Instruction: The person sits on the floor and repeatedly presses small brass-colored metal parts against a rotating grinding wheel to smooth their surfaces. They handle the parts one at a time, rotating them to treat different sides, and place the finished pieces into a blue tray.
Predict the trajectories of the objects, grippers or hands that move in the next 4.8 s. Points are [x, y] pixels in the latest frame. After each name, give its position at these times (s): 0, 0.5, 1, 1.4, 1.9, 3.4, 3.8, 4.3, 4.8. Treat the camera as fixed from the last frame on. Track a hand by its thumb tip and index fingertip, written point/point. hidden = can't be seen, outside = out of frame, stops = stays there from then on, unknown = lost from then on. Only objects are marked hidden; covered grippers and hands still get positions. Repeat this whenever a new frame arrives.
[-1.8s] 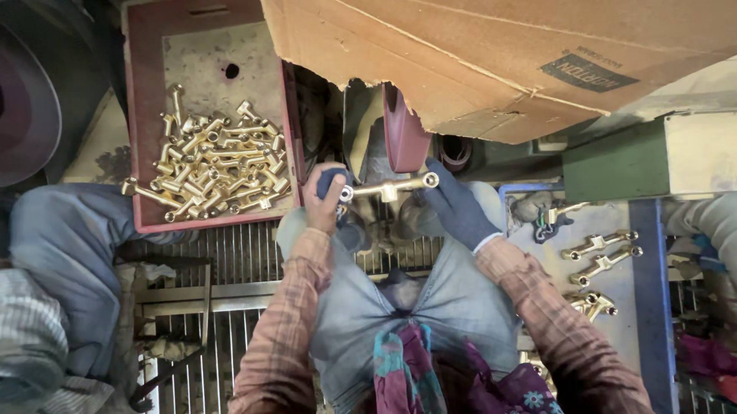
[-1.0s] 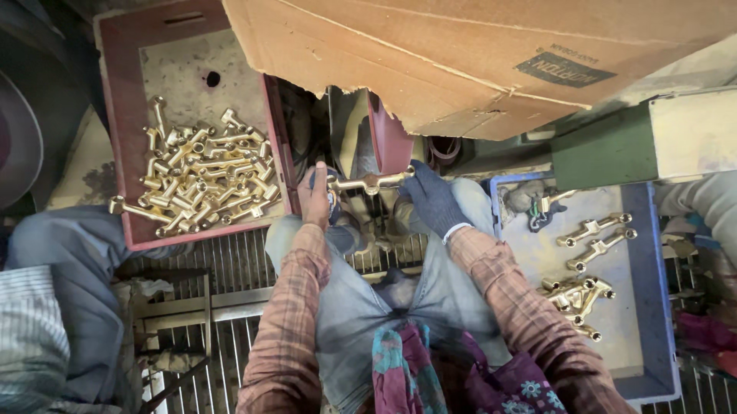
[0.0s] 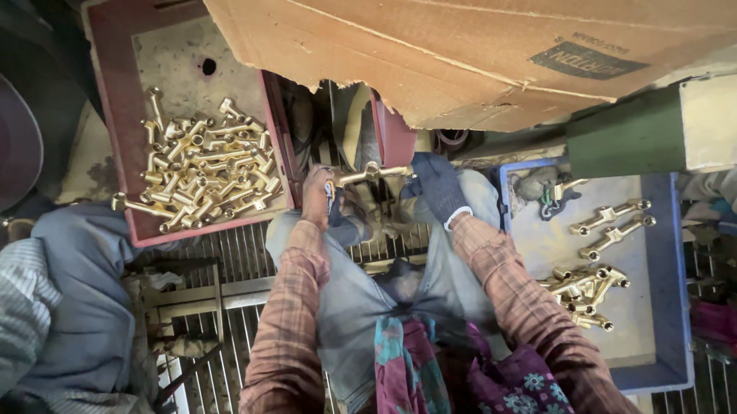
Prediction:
brass T-shaped pipe fitting: [372, 174] [368, 173] [377, 197] [368, 177] [371, 178] [409, 172] [410, 174] [410, 171] [416, 195]
dark blue cloth pad: [333, 202] [329, 199] [319, 201] [319, 189] [327, 201] [376, 198] [376, 199] [378, 198] [369, 226]
left hand: [328, 172]/[332, 171] [329, 168]/[336, 180] [341, 203]/[328, 188] [329, 168]/[331, 159] [332, 181]/[337, 180] [358, 166]/[353, 165] [362, 169]/[370, 170] [365, 171]/[370, 172] [359, 193]/[366, 192]
right hand: [416, 160]/[408, 162] [415, 155]/[410, 172] [428, 193]/[421, 170] [415, 170]/[409, 156] [412, 160]/[407, 174] [435, 165]/[436, 156] [436, 160]/[434, 161] [436, 155]/[436, 168] [447, 190]/[447, 185]

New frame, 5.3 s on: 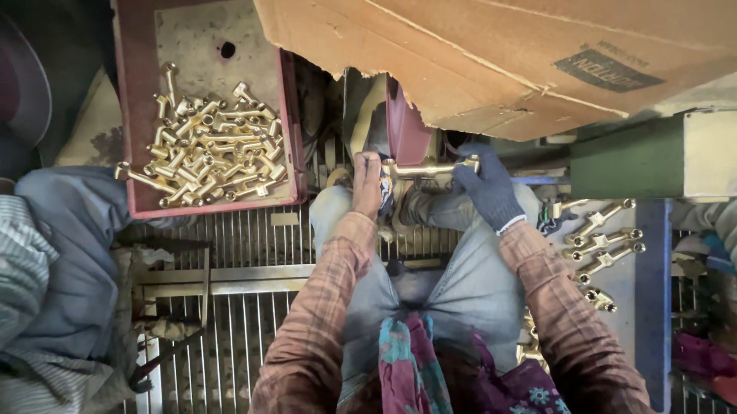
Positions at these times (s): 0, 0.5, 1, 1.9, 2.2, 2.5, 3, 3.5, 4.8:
brass T-shaped pipe fitting: [430, 169] [423, 164] [422, 200] [390, 168] [390, 166] [390, 165] [386, 159] [390, 183] [435, 261]
dark blue cloth pad: [385, 191] [385, 190] [360, 204] [338, 170] [340, 169] [347, 177] [343, 186] [333, 186] [370, 264]
left hand: [373, 157]/[377, 158] [374, 155]/[387, 164] [380, 204]/[372, 187] [341, 149]/[346, 152] [344, 148]/[350, 153] [346, 160]/[353, 152] [342, 152]/[353, 169] [348, 183]/[343, 171] [373, 246]/[384, 239]
right hand: [457, 171]/[462, 153] [454, 154]/[457, 169] [473, 202]/[458, 189] [430, 170]/[432, 153] [432, 167]/[428, 154] [434, 161]/[429, 151] [438, 147]/[429, 158] [442, 188]/[438, 163] [436, 252]/[423, 245]

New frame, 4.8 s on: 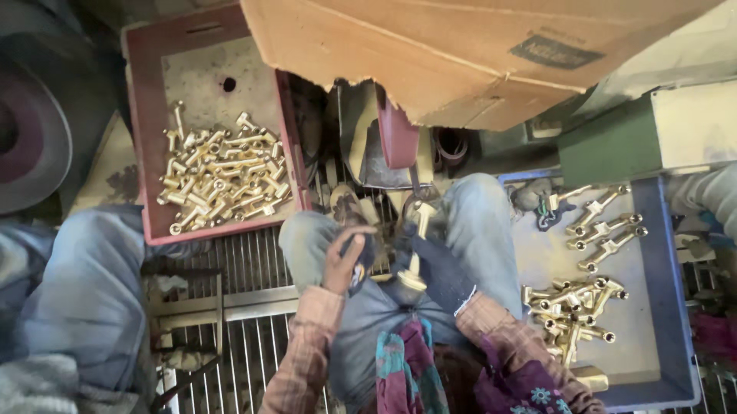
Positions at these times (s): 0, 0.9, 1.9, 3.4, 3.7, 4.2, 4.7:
brass T-shaped pipe fitting: [418, 245] [416, 185] [408, 170] [399, 164] [404, 176] [378, 183] [369, 174]
dark blue cloth pad: [359, 254] [365, 203] [374, 195] [365, 187] [364, 204] [326, 188] [324, 182]
left hand: [361, 237]/[371, 231] [359, 174]/[371, 177] [361, 163]/[367, 172] [352, 156]/[366, 165] [361, 167]/[372, 182] [343, 186]/[334, 171] [336, 165]/[334, 164]
right hand: [417, 236]/[406, 233] [446, 187]/[445, 169] [430, 155]/[430, 163] [427, 158]/[427, 166] [426, 157]/[428, 177] [420, 184]/[414, 162] [406, 166]/[403, 154]

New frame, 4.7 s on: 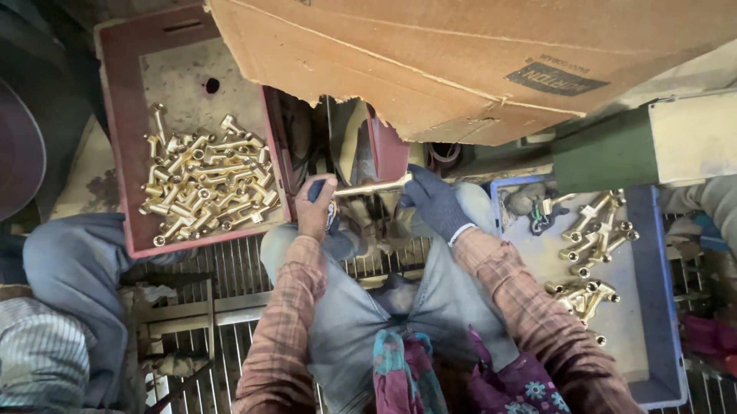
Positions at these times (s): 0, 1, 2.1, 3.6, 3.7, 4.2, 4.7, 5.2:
brass T-shaped pipe fitting: [368, 189] [374, 188] [372, 182] [412, 182] [410, 182] [409, 193] [412, 187] [401, 183]
dark blue cloth pad: [321, 197] [335, 217] [334, 209] [374, 211] [373, 209] [370, 226] [364, 203] [359, 213]
left hand: [334, 179]/[332, 177] [333, 177]/[341, 192] [335, 180]/[341, 174] [361, 176]/[366, 183] [359, 176]/[364, 185] [361, 190]/[374, 200] [351, 173]/[357, 176] [352, 172]/[369, 185]
right hand: [408, 182]/[404, 169] [413, 165]/[412, 194] [407, 164]/[404, 174] [433, 173]/[432, 174] [432, 171]/[431, 176] [434, 171]/[439, 205] [439, 185]/[444, 167] [430, 190]/[414, 171]

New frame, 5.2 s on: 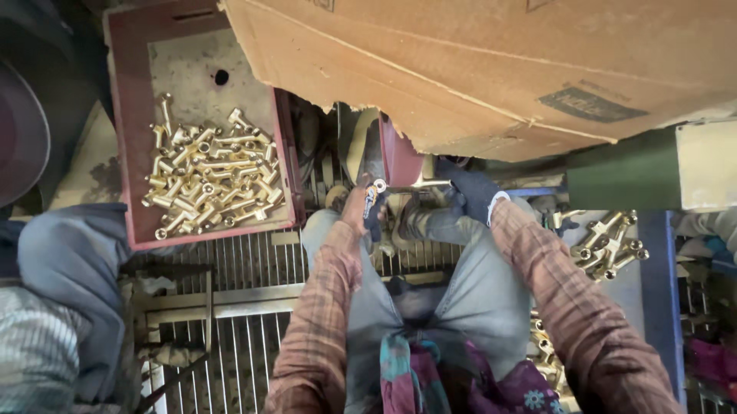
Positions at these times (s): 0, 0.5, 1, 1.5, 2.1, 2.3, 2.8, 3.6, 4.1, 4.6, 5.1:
brass T-shaped pipe fitting: [417, 184] [398, 207] [385, 186] [383, 177] [387, 197] [389, 191] [384, 173] hidden hidden hidden hidden
dark blue cloth pad: [372, 212] [339, 207] [337, 187] [338, 194] [331, 202] [335, 187] [342, 193] [251, 184] [325, 245] [339, 255] [365, 248]
left hand: [368, 170]/[384, 185] [362, 207]/[349, 189] [352, 173]/[348, 173] [349, 170]/[352, 172] [342, 184]/[348, 178] [346, 181]/[345, 169] [343, 161]/[349, 162] [277, 174]/[258, 171] [343, 255]/[317, 229] [351, 251]/[333, 238] [370, 242]/[366, 229]
right hand: [447, 193]/[432, 173] [446, 209]/[440, 180] [428, 181]/[424, 168] [425, 168]/[419, 178] [433, 192]/[429, 181] [432, 190]/[429, 169] [426, 166]/[418, 167] [579, 264]/[566, 253] [541, 306]/[538, 285] [560, 309]/[558, 293] [610, 293]/[613, 277]

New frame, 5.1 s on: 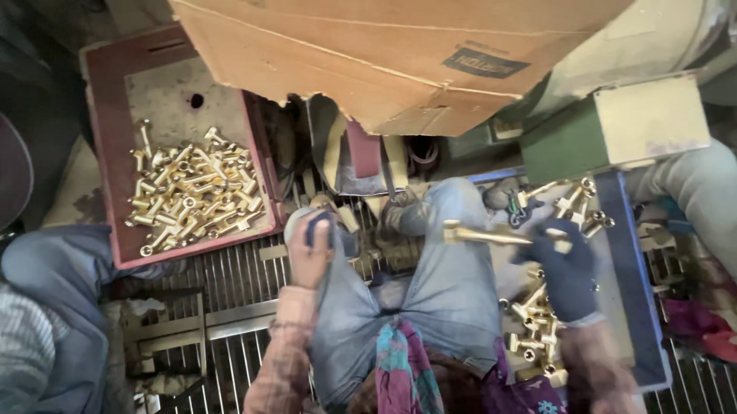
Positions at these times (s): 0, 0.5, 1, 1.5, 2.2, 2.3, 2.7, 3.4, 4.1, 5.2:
brass T-shaped pipe fitting: [504, 237] [378, 181] [376, 168] [379, 170] [376, 169] [375, 168] [375, 169] [377, 167] [371, 167] [337, 172]
dark blue cloth pad: [320, 229] [325, 189] [334, 189] [343, 190] [345, 194] [344, 194] [347, 199] [330, 184] [340, 196] [287, 177]
left hand: [324, 222]/[321, 211] [324, 172]/[330, 171] [327, 164]/[336, 171] [333, 167]/[338, 167] [335, 170]/[340, 169] [335, 171]/[339, 170] [338, 174]/[351, 180] [325, 165]/[328, 166] [330, 168]/[342, 174] [294, 166]/[293, 162]
right hand: [539, 241]/[540, 227] [402, 185]/[406, 166] [397, 170]/[403, 152] [395, 165]/[401, 153] [393, 158]/[397, 166] [392, 157]/[398, 166] [395, 157]/[399, 172] [396, 169]/[404, 150] [388, 151]/[396, 166] [372, 170]/[374, 152]

